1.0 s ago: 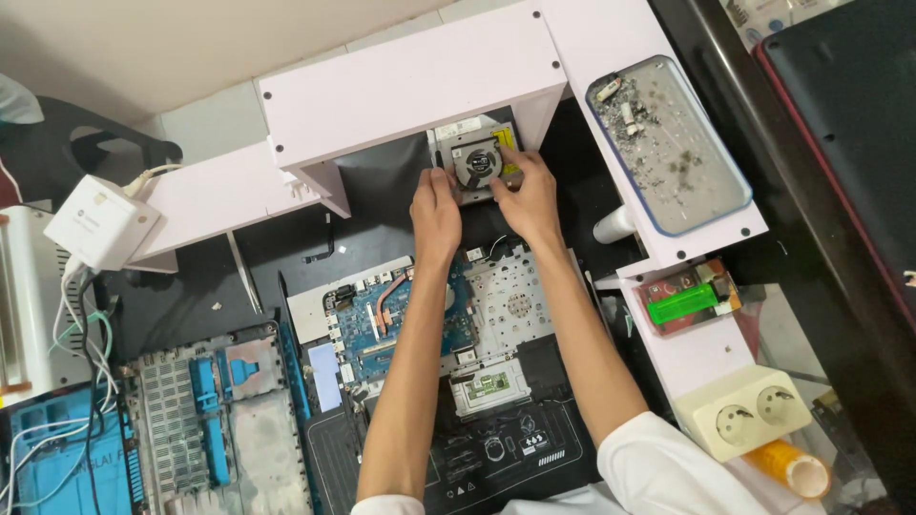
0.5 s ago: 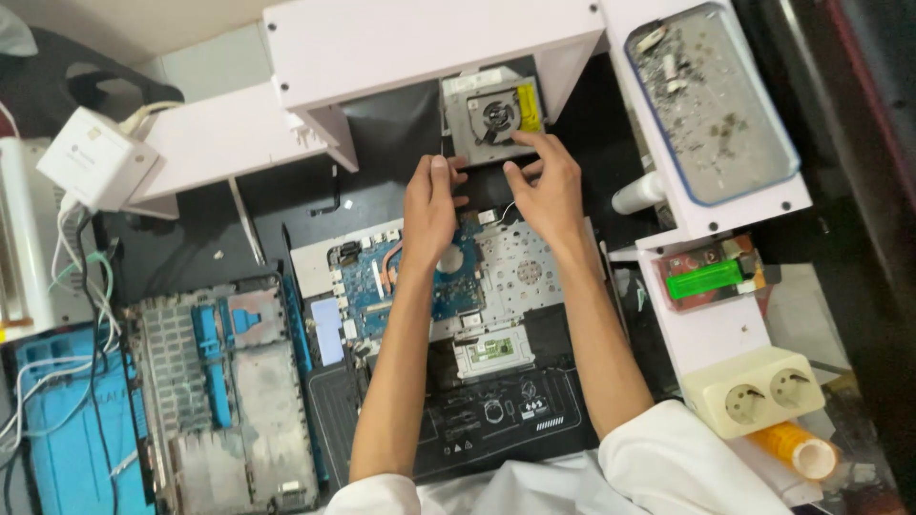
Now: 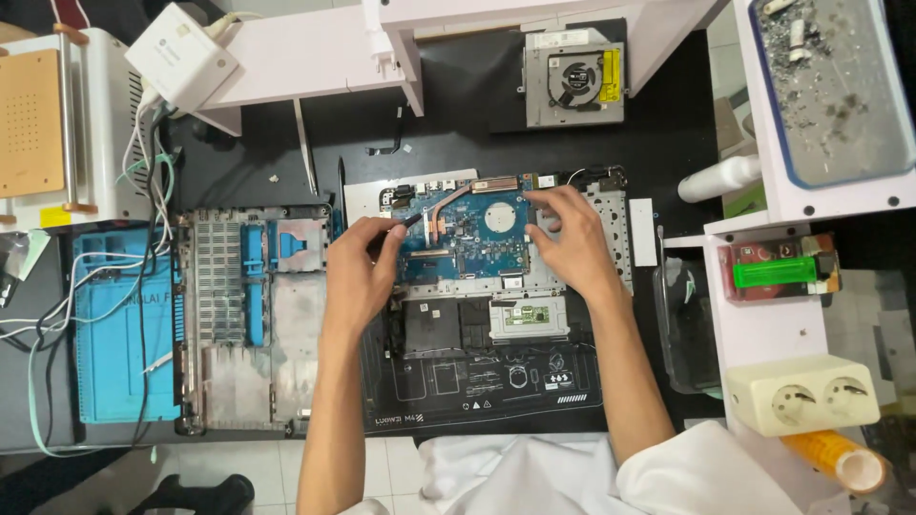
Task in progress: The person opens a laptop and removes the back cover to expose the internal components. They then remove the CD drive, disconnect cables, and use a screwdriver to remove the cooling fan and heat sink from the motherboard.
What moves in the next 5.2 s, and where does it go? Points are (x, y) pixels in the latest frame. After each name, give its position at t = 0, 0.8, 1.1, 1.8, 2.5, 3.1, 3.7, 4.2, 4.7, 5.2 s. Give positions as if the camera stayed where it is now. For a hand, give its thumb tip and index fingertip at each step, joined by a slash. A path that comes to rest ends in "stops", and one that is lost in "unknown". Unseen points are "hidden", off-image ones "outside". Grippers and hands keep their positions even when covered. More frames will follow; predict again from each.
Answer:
small black screwdriver: (405, 225) (415, 217) (424, 209) (399, 210) (399, 217) (411, 215) hidden hidden hidden hidden
left hand: (398, 229)/(396, 225) (413, 222)/(411, 214) (420, 215)/(417, 206) (393, 215)/(391, 206) (391, 222)/(385, 222) (385, 225)/(392, 220) (427, 216)/(429, 214) (434, 206)/(431, 208) (431, 202)/(431, 191) (437, 210)/(441, 192)
right hand: (528, 230)/(526, 197) (532, 230)/(530, 201) (533, 227)/(532, 202) (506, 253)/(516, 194) (454, 239)/(452, 219) (454, 238)/(453, 217) (460, 237)/(464, 217) stops

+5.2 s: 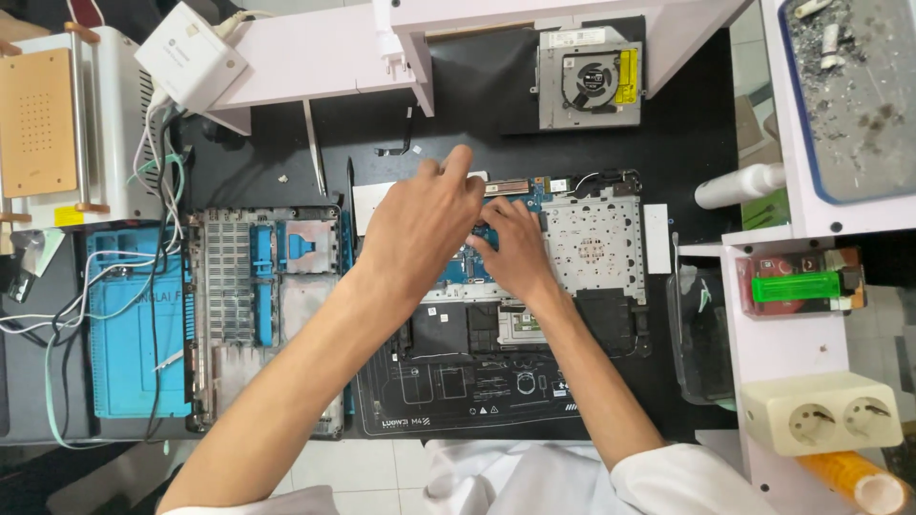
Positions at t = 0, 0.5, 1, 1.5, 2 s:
small black screwdriver: hidden hidden (423, 232) (357, 254) (366, 251)
left hand: (447, 216)/(452, 198) (438, 224)/(448, 197) (393, 232)/(391, 216) (349, 255)/(333, 245) (361, 255)/(347, 243)
right hand: (470, 242)/(474, 222) (469, 242)/(470, 222) (451, 246)/(451, 230) (456, 236)/(455, 230) (465, 229)/(468, 228)

